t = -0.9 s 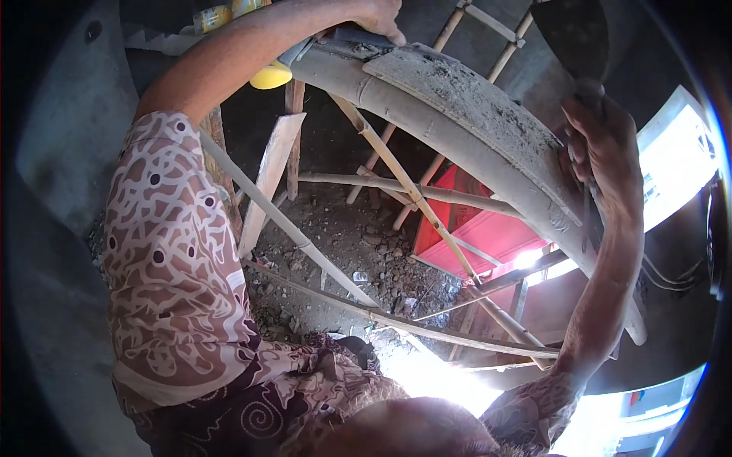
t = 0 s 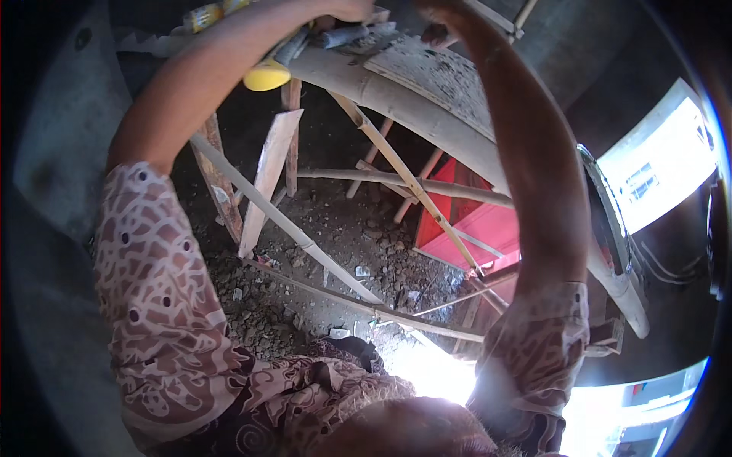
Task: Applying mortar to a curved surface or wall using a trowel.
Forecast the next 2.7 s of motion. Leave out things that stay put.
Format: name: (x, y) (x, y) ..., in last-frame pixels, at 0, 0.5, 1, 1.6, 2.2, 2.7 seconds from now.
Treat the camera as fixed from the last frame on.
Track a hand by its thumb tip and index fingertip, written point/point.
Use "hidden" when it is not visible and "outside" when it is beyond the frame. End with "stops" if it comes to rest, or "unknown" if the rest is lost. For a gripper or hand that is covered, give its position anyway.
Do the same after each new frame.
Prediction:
metal scraper trowel: (660, 134) (674, 163) (646, 219) (641, 211) (636, 193) (609, 154)
red mortar-crusted basin: (604, 208) (604, 208) (604, 208) (594, 203) (586, 175) (539, 137)
dark wooden plastering float: hidden (600, 216) (600, 216) (607, 206) (595, 176) (518, 120)
left hand: (362, 8)/(346, 5) outside (576, 262)/(572, 253) (615, 242)/(616, 236) (605, 215)/(605, 214) (547, 164)/(539, 158)
right hand: (410, 1)/(419, 10) (663, 170)/(662, 187) (637, 240)/(631, 252) (632, 227)/(629, 240) (630, 211)/(623, 225) (601, 171)/(594, 184)

